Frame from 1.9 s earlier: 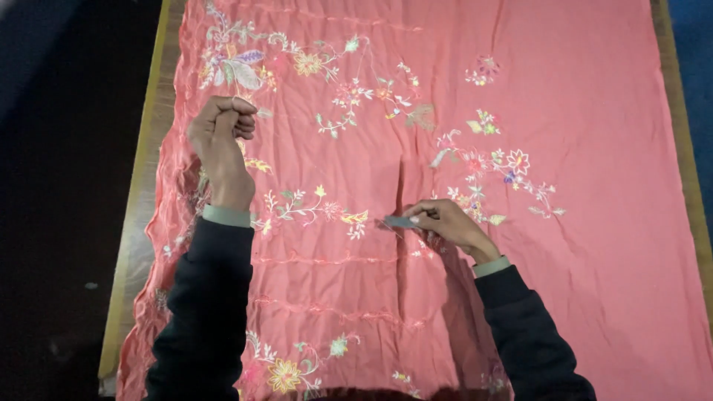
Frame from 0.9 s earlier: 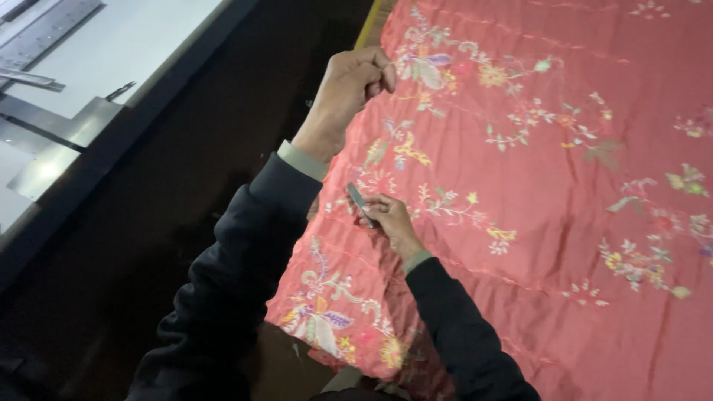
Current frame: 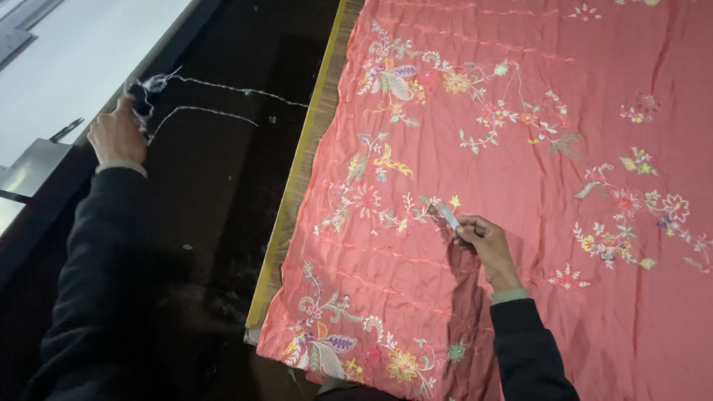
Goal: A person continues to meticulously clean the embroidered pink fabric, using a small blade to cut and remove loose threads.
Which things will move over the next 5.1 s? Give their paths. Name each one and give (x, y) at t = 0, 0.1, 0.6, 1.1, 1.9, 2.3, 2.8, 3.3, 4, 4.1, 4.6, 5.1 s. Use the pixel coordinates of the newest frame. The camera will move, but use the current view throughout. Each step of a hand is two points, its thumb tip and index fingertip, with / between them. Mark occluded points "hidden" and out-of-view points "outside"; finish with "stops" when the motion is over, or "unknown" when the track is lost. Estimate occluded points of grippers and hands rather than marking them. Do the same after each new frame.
small metal blade: (449, 217) (443, 213) (426, 208) (412, 315) outside outside outside outside (317, 391) (298, 399) outside outside
tangle of white thread: (154, 86) (163, 101) (238, 143) (192, 268) (233, 339) (221, 342) (205, 376) hidden hidden hidden hidden hidden
left hand: (124, 125)/(130, 96) (161, 135)/(149, 97) (285, 160)/(304, 124) (166, 270)/(175, 245) (222, 330)/(229, 291) (192, 332)/(202, 308) (194, 364)/(187, 359) (234, 378)/(240, 367) (288, 389)/(287, 385) outside outside outside
right hand: (460, 229)/(457, 219) (454, 226)/(453, 217) (434, 222)/(436, 212) (421, 336)/(422, 323) outside outside outside outside outside outside outside outside

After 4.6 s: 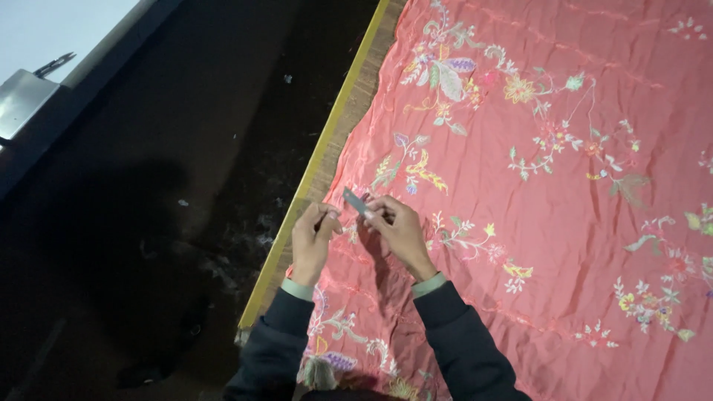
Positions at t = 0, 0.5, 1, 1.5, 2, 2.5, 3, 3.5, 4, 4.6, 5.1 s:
small metal blade: (356, 203) (340, 247) (420, 209) (470, 232) (597, 272) (679, 336) (701, 334) outside outside outside (668, 317)
left hand: (332, 213)/(338, 212) (325, 210)/(331, 210) (353, 204)/(352, 206) (349, 197)/(349, 202) (402, 223)/(407, 221) (374, 218)/(373, 218) (379, 221)/(381, 215) (670, 291)/(677, 271) (697, 274)/(701, 275) (645, 282)/(630, 277) (699, 335)/(688, 337)
right hand: (366, 212)/(365, 208) (355, 250)/(352, 246) (427, 226)/(426, 221) (479, 244)/(477, 240) (597, 287)/(596, 284) (689, 356)/(681, 347) (703, 352)/(697, 348) outside outside outside (675, 330)/(677, 321)

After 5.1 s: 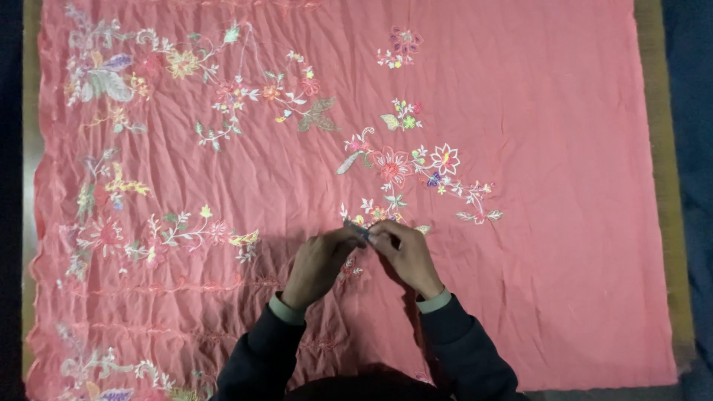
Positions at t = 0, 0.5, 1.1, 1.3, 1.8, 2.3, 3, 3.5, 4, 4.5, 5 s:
small metal blade: (356, 231) (468, 181) (471, 167) (467, 167) (438, 162) (429, 166) (393, 162) (481, 173) (490, 179) (504, 181) (500, 186)
left hand: (361, 239)/(365, 244) (426, 179)/(431, 170) (429, 178)/(429, 163) (429, 172)/(425, 171) (427, 177)/(426, 171) (416, 172)/(418, 169) (377, 160)/(379, 158) (390, 180)/(392, 176) (454, 204)/(457, 192) (451, 219)/(455, 211) (454, 217)/(448, 212)
right hand: (366, 240)/(366, 231) (471, 197)/(471, 196) (477, 182)/(475, 179) (474, 182)/(472, 180) (444, 173)/(445, 174) (438, 177)/(441, 179) (401, 169)/(402, 168) (488, 190)/(488, 187) (493, 193)/(491, 193) (507, 192)/(506, 192) (504, 199)/(501, 196)

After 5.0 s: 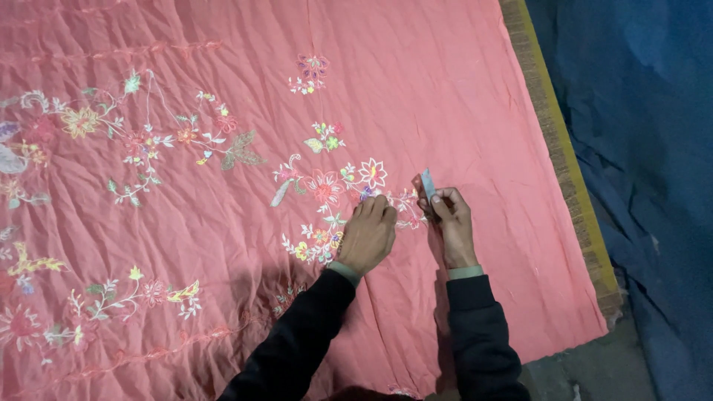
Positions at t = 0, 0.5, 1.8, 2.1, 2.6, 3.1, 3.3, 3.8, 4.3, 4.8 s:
small metal blade: (428, 186) (427, 186) (404, 215) (400, 223) (379, 196) (362, 214) (355, 212) (356, 153) (368, 156) (333, 80)
left hand: (394, 223)/(388, 220) (391, 212)/(388, 213) (391, 228)/(391, 218) (387, 227)/(388, 217) (349, 204)/(349, 202) (348, 207)/(349, 206) (329, 183)/(329, 183) (322, 117)/(332, 114) (311, 97)/(308, 98) (315, 98)/(316, 104)
right hand: (434, 198)/(431, 195) (433, 198)/(432, 195) (417, 228)/(415, 226) (412, 233)/(412, 229) (395, 204)/(390, 202) (368, 218)/(361, 215) (366, 214)/(361, 209) (371, 161)/(367, 160) (381, 164)/(375, 158) (335, 92)/(333, 89)

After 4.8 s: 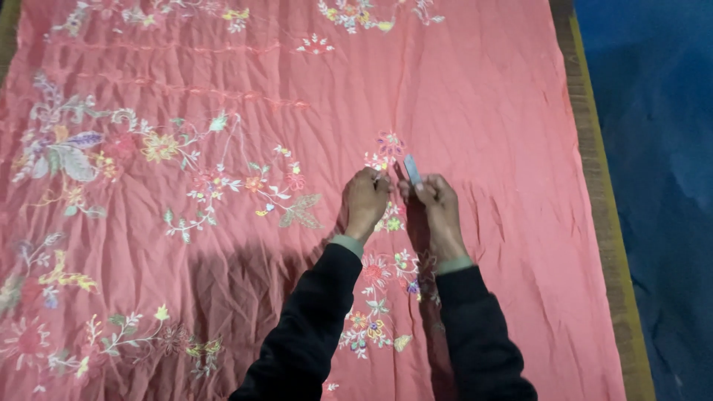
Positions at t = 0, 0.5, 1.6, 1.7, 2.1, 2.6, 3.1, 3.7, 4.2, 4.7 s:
small metal blade: (412, 172) (392, 184) (294, 178) (281, 153) (226, 97) (206, 106) (240, 133) (279, 135) (264, 139) (260, 146)
left hand: (386, 178)/(383, 182) (380, 182)/(383, 180) (220, 131)/(229, 142) (227, 132)/(227, 132) (213, 120)/(224, 119) (217, 129)/(230, 134) (201, 141)/(214, 143) (262, 178)/(254, 170) (260, 164)/(265, 165) (243, 155)/(252, 159)
right hand: (412, 183)/(410, 179) (395, 187)/(390, 186) (306, 190)/(302, 193) (289, 164)/(287, 165) (236, 105)/(234, 99) (226, 112)/(214, 104) (254, 140)/(249, 135) (289, 145)/(286, 142) (274, 148)/(270, 144) (273, 155)/(265, 149)

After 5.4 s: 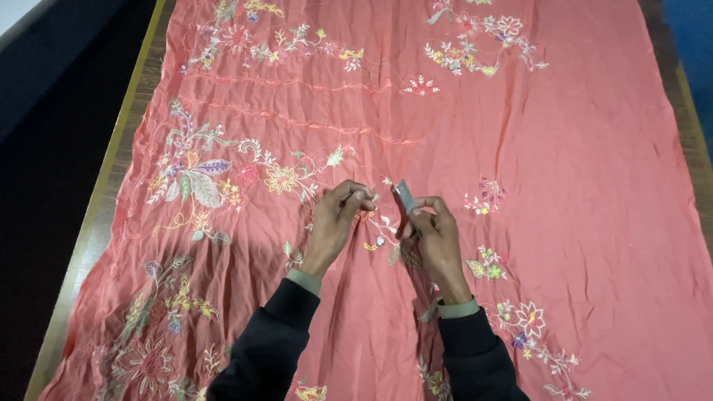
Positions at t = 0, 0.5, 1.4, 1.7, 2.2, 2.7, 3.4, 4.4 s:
small metal blade: (405, 197) (417, 202) (390, 198) (355, 209) (347, 225) (352, 214) (332, 188) (402, 201)
left hand: (364, 193)/(375, 197) (387, 223)/(388, 218) (346, 193)/(359, 194) (333, 188)/(343, 189) (317, 184)/(328, 186) (296, 191)/(310, 193) (307, 214)/(301, 226) (320, 183)/(315, 183)
right hand: (416, 213)/(412, 205) (424, 217)/(421, 209) (400, 215)/(395, 207) (360, 217)/(355, 212) (358, 235)/(353, 229) (362, 228)/(357, 226) (343, 196)/(340, 196) (414, 211)/(408, 211)

